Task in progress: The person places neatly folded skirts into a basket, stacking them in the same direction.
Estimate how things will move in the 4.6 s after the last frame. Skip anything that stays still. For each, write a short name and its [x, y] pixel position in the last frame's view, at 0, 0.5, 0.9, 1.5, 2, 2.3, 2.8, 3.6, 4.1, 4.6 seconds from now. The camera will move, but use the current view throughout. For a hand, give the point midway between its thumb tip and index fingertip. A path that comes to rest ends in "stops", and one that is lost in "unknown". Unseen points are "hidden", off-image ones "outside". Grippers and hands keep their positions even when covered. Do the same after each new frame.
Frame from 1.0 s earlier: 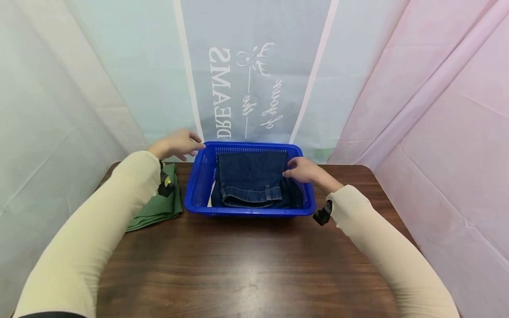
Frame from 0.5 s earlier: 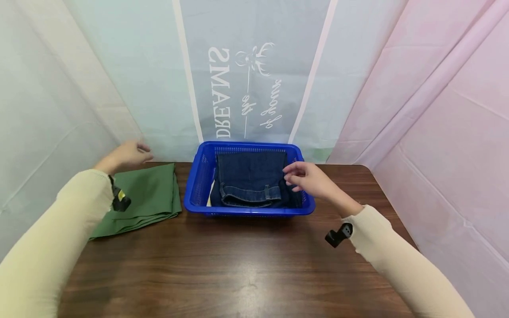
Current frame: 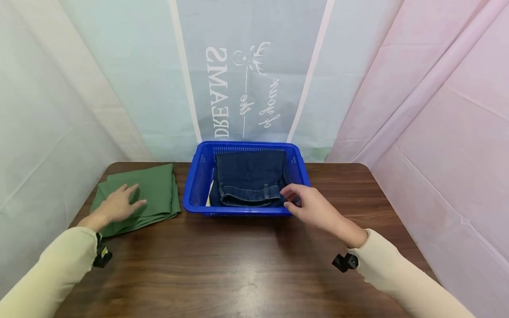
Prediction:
folded green skirt: [137, 197] [134, 201] [137, 214] [141, 237] [146, 252] [155, 257] [180, 260] [228, 265] [237, 265] [237, 265]
left hand: [140, 195] [144, 211] [146, 223] [150, 252] [157, 272] [165, 278] [190, 281] [231, 291] [234, 288] [198, 250]
right hand: [287, 200] [290, 212] [294, 223] [301, 229] [298, 245] [294, 247] [287, 252] [286, 254] [283, 253] [280, 255]

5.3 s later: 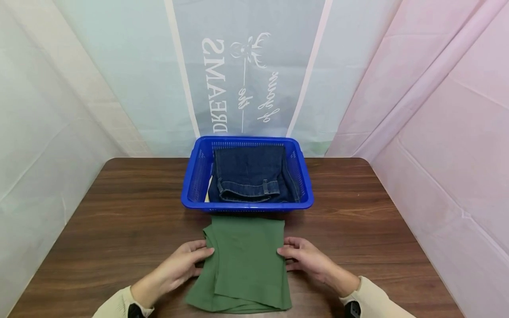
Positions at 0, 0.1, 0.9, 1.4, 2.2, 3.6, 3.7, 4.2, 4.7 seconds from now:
folded green skirt: [243, 262] [244, 262] [246, 262] [247, 266] [247, 234] [246, 164] [247, 168] [249, 173] hidden
left hand: [217, 249] [219, 250] [222, 250] [223, 260] [219, 220] [223, 154] [221, 155] [225, 166] unknown
right hand: [283, 249] [284, 249] [282, 248] [282, 253] [290, 213] [282, 149] [282, 152] [283, 163] unknown

